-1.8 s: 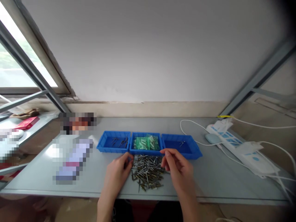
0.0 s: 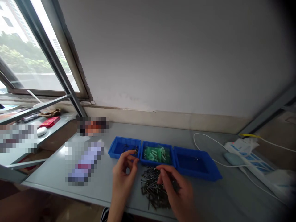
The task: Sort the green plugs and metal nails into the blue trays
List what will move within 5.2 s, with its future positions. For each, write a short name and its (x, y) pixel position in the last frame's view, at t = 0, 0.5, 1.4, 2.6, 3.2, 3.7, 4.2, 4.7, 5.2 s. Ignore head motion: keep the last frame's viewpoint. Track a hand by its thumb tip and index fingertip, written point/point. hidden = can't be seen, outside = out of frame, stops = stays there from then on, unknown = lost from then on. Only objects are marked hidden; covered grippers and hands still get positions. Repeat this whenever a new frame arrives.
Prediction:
dark metal nail: hidden hidden hidden (142, 165) (130, 153) hidden hidden hidden hidden
dark metal nail: hidden hidden hidden hidden hidden hidden (142, 190) (140, 188) (133, 187)
left hand: (136, 159)/(134, 154) (130, 156)/(127, 147) (136, 172)/(139, 172) (141, 165)/(142, 164) (132, 155)/(128, 152) (134, 168)/(135, 168) (137, 190)/(143, 188) (134, 190)/(137, 189) (136, 175)/(136, 178)
right hand: (161, 171)/(156, 170) (168, 172)/(161, 172) (172, 170)/(165, 168) (169, 172)/(163, 171) (170, 172)/(164, 171) (169, 171)/(163, 170) (168, 168)/(162, 168) (174, 168)/(169, 168) (169, 168)/(162, 168)

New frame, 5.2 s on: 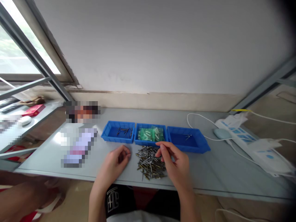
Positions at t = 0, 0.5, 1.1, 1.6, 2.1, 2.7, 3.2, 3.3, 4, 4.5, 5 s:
dark metal nail: (128, 164) (122, 164) (144, 150) (145, 150) (138, 140) hidden hidden hidden hidden hidden hidden
left hand: (130, 154)/(131, 157) (120, 163)/(126, 164) (141, 151)/(140, 151) (145, 152)/(145, 152) (134, 142)/(136, 140) (126, 144)/(125, 140) (137, 151)/(139, 152) (137, 152)/(138, 152) (137, 154)/(137, 156) (138, 152)/(138, 155) (139, 153)/(142, 154)
right hand: (161, 145)/(156, 146) (161, 143)/(156, 144) (149, 150)/(145, 148) (147, 151)/(145, 152) (155, 150)/(151, 152) (172, 145)/(166, 144) (176, 145)/(170, 145) (176, 144)/(170, 145) (144, 153)/(141, 153) stops

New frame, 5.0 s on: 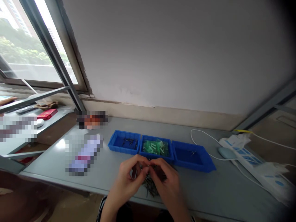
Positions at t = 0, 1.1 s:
left hand: (146, 166)/(149, 167) (151, 166)/(154, 169)

